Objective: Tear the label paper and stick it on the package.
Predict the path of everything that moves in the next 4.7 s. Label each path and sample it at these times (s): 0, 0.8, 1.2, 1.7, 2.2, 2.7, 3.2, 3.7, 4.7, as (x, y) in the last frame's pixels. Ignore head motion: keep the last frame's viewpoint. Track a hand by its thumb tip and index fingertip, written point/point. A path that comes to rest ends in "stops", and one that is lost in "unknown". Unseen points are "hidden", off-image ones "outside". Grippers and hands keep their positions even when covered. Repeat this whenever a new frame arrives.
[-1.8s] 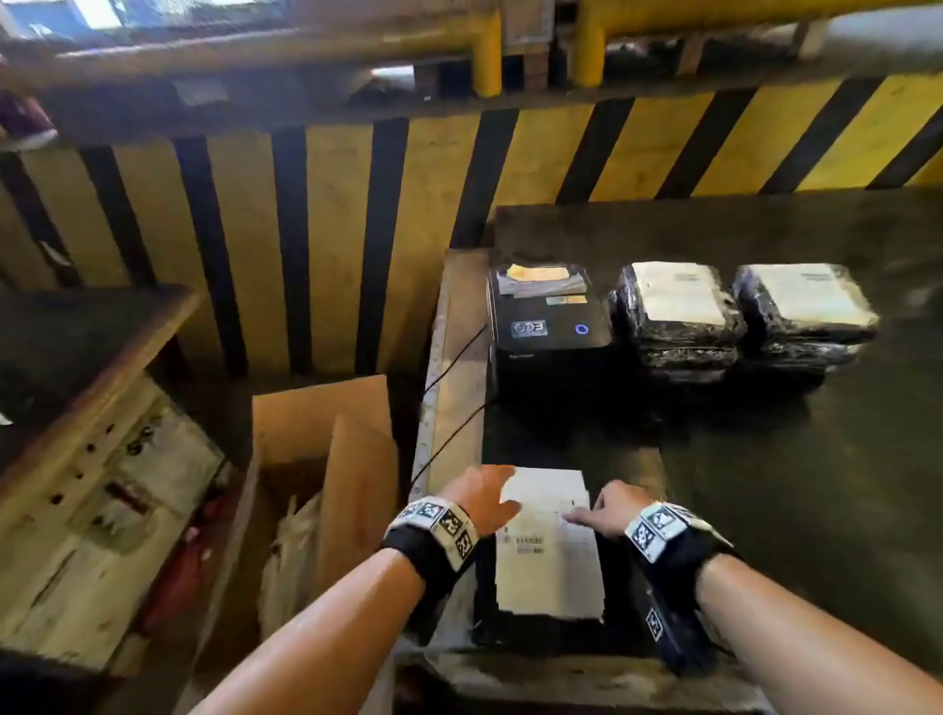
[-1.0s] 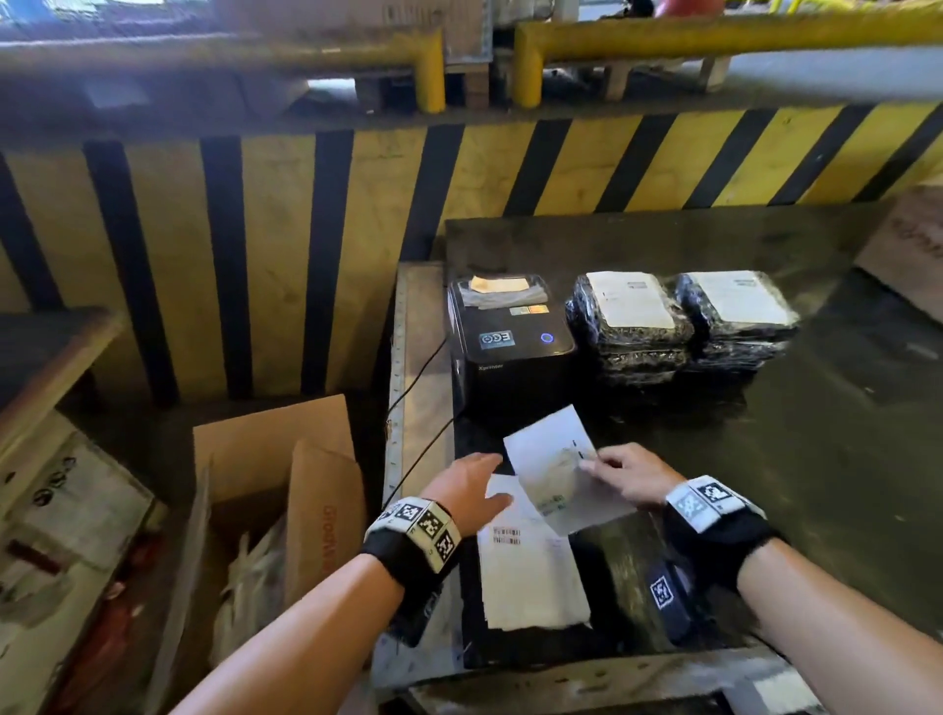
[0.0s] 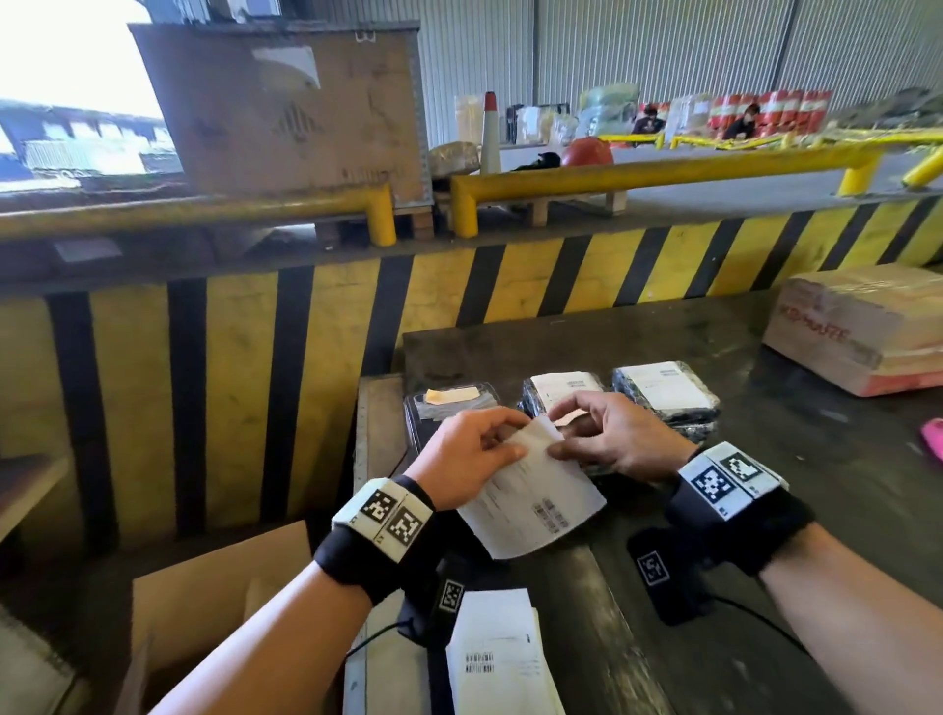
white shipping label: (530, 494) (508, 473) (504, 465) (495, 476) (544, 502) (550, 503) (518, 501) (484, 480) (382, 527)
label backing paper: hidden hidden hidden hidden hidden hidden (527, 511) (549, 510) (588, 523)
left hand: (522, 446)/(532, 421) (485, 406)/(495, 398) (478, 401)/(488, 393) (472, 400)/(476, 381) (533, 413)/(528, 420) (513, 433)/(517, 431) (494, 431)/(505, 427) (446, 463)/(457, 452) (368, 487)/(376, 476)
right hand: (549, 452)/(547, 428) (577, 438)/(574, 447) (566, 428)/(562, 439) (556, 422)/(553, 439) (534, 425)/(530, 432) (543, 443)/(540, 454) (509, 447)/(512, 445) (549, 472)/(551, 462) (578, 494)/(581, 488)

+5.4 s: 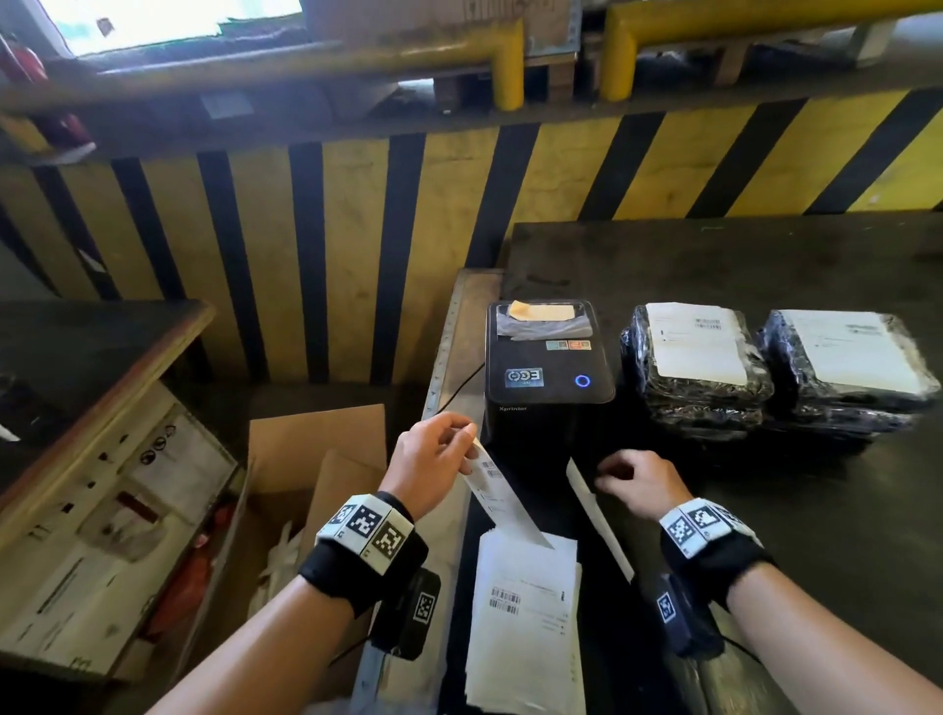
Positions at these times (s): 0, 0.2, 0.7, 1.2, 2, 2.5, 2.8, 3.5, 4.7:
white shipping label: (501, 497) (525, 478) (608, 476) (740, 401) (730, 318) (697, 334) (692, 339) (691, 342) (690, 357)
left hand: (469, 426)/(477, 427) (502, 400)/(507, 402) (580, 365)/(589, 380) (674, 394)/(672, 387) (690, 314)/(688, 307) (661, 323)/(658, 316) (654, 331)/(650, 326) (657, 333)/(649, 321) (678, 385)/(669, 345)
right hand: (595, 479)/(595, 470) (549, 447)/(554, 444) (638, 444)/(625, 439) (806, 383)/(805, 374) (775, 304)/(775, 294) (736, 323)/(736, 314) (727, 328)/(729, 319) (722, 336)/(734, 313) (659, 329)/(658, 324)

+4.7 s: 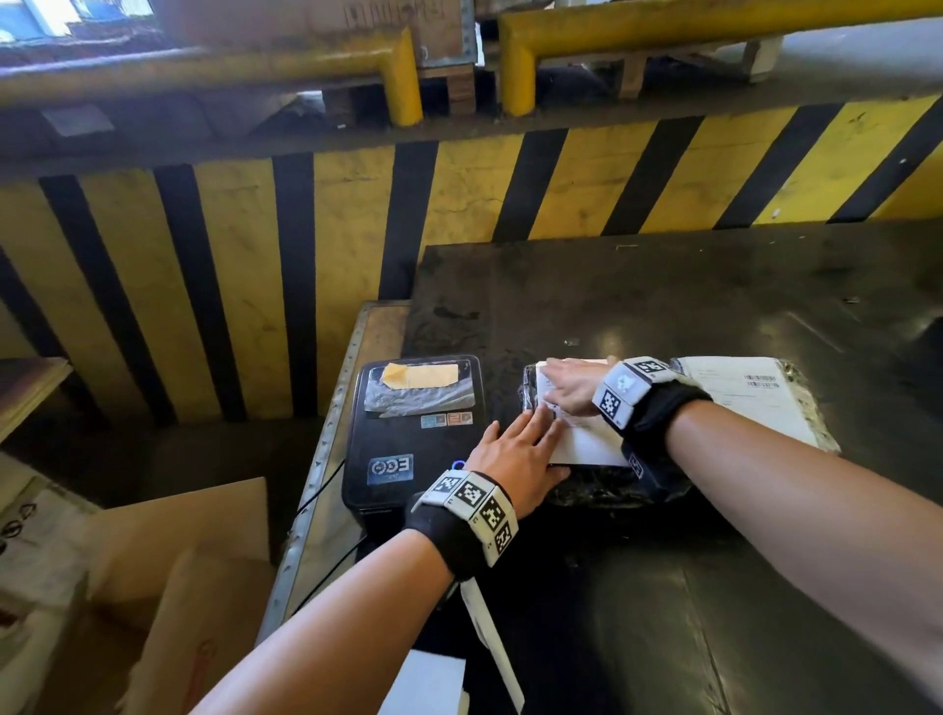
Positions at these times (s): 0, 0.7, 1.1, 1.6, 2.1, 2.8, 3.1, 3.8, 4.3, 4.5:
white shipping label: (584, 425) (587, 420) (591, 413) (581, 399) (578, 393) (578, 406) (579, 399) (579, 410) stops
left hand: (568, 464)/(561, 411) (571, 465)/(564, 412) (572, 464)/(564, 413) (574, 466)/(565, 410) (561, 485)/(565, 425) (555, 501)/(565, 424) (546, 499)/(558, 429) (541, 498)/(560, 427) stops
right hand: (548, 393)/(552, 382) (558, 378)/(569, 374) (589, 387)/(608, 377) (565, 407)/(585, 379) (543, 403)/(565, 402) (595, 405)/(605, 400) (551, 422)/(558, 417) (588, 443)/(594, 422) (570, 515)/(586, 457) (555, 504)/(570, 454)

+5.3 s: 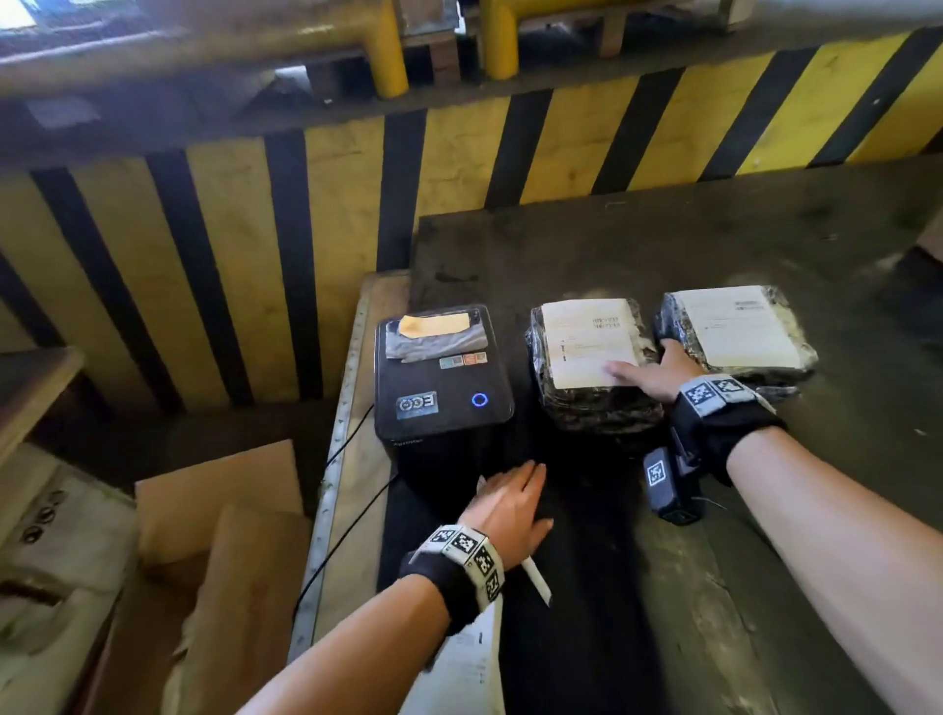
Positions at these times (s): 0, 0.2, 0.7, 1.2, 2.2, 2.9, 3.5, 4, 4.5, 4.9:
white shipping label: (589, 342) (582, 340) (617, 358) (646, 550) (595, 628) stops
black plastic-wrapped package: (592, 354) (586, 353) (617, 371) (644, 553) (627, 612) stops
white shipping label: (464, 666) (464, 666) (464, 666) (464, 666) (464, 666) (464, 666) (471, 656) (450, 656) (472, 619) (483, 593)
left hand: (548, 513)/(540, 456) (538, 538)/(520, 484) (536, 550)/(527, 497) (544, 559)/(531, 500) (461, 566)/(458, 516) (413, 659)/(412, 615) (413, 657)/(412, 609) (416, 670)/(411, 595) (413, 642)/(407, 562) (442, 540)/(454, 527)
right hand: (603, 363)/(663, 342) (591, 359)/(651, 326) (639, 360)/(673, 322) (672, 548)/(694, 491) (519, 562)/(532, 541) (471, 631)/(493, 643) (500, 615)/(507, 609) (476, 615)/(493, 651) (498, 589)/(486, 575) (465, 544)/(460, 516)

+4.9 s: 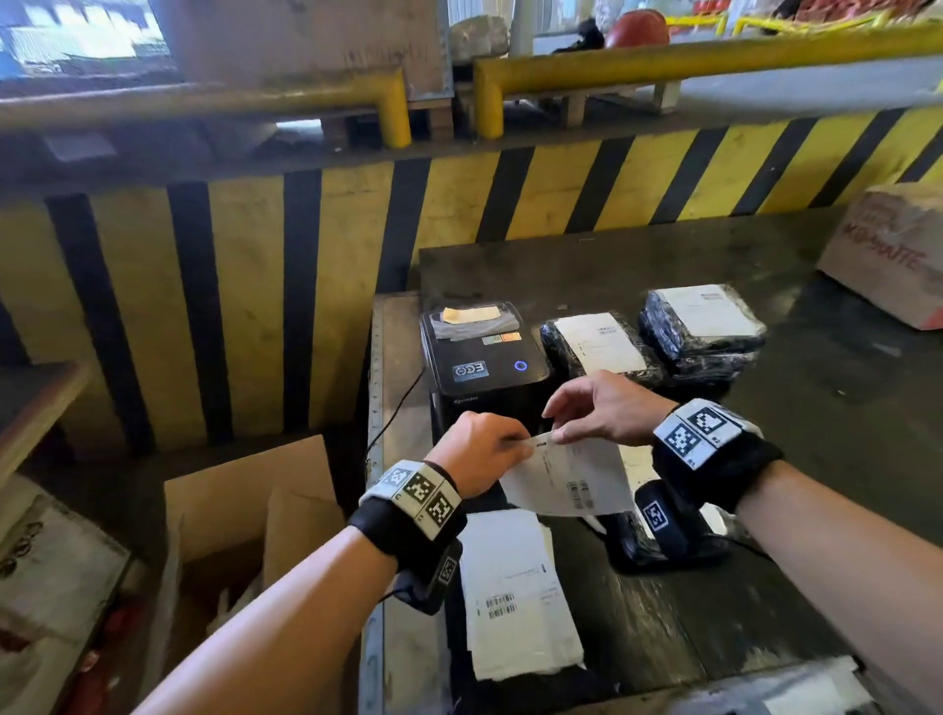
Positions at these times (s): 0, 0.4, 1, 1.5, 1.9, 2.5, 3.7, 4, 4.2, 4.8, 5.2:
white shipping label: (567, 475) (558, 434) (512, 380) (509, 383) (507, 382) (531, 387) (547, 381) (532, 353) (506, 344) (390, 425) (423, 476)
label backing paper: hidden hidden hidden hidden hidden hidden (553, 404) (590, 387) (597, 347) (579, 392) (548, 487)
left hand: (528, 443)/(530, 440) (527, 393)/(533, 371) (496, 336)/(502, 327) (490, 331)/(500, 321) (490, 329)/(497, 321) (504, 321)/(494, 288) (541, 334)/(547, 334) (493, 342)/(503, 332) (446, 346)/(454, 339) (343, 387)/(349, 377) (381, 413)/(391, 404)
right hand: (550, 439)/(543, 421) (567, 406)/(560, 402) (596, 356)/(591, 367) (578, 354)/(579, 368) (575, 351)/(574, 367) (562, 340)/(562, 353) (552, 347)/(550, 345) (605, 352)/(609, 342) (645, 343)/(648, 335) (597, 369)/(598, 358) (547, 467)/(545, 458)

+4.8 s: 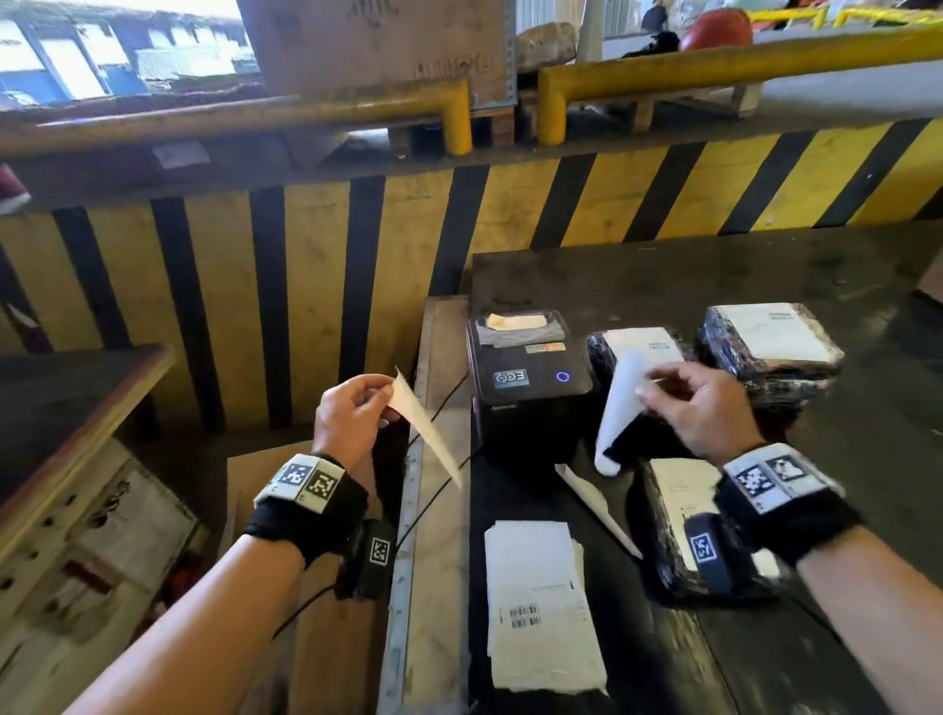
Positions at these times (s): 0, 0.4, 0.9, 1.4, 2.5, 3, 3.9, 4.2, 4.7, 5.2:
white shipping label: (426, 426) (454, 480) (548, 446) (658, 387) (692, 330) (664, 344) (650, 362) stops
label backing paper: (622, 408) (584, 503) (587, 528) stops
left hand: (385, 387)/(392, 377) (418, 414)/(429, 406) (529, 368)/(532, 372) (634, 311)/(632, 325) (655, 333)/(656, 332) (635, 349)/(624, 336) (621, 365)/(613, 353) (630, 364)/(619, 344) (651, 397)/(633, 364) (651, 396)/(635, 364)
right hand: (640, 387)/(643, 376) (582, 482)/(581, 473) (575, 428)/(576, 419) (670, 369)/(664, 359) (723, 315)/(725, 305) (693, 327)/(689, 318) (678, 351)/(668, 340) (680, 351)/(679, 339) (651, 345)/(648, 338) (642, 344)/(623, 341)

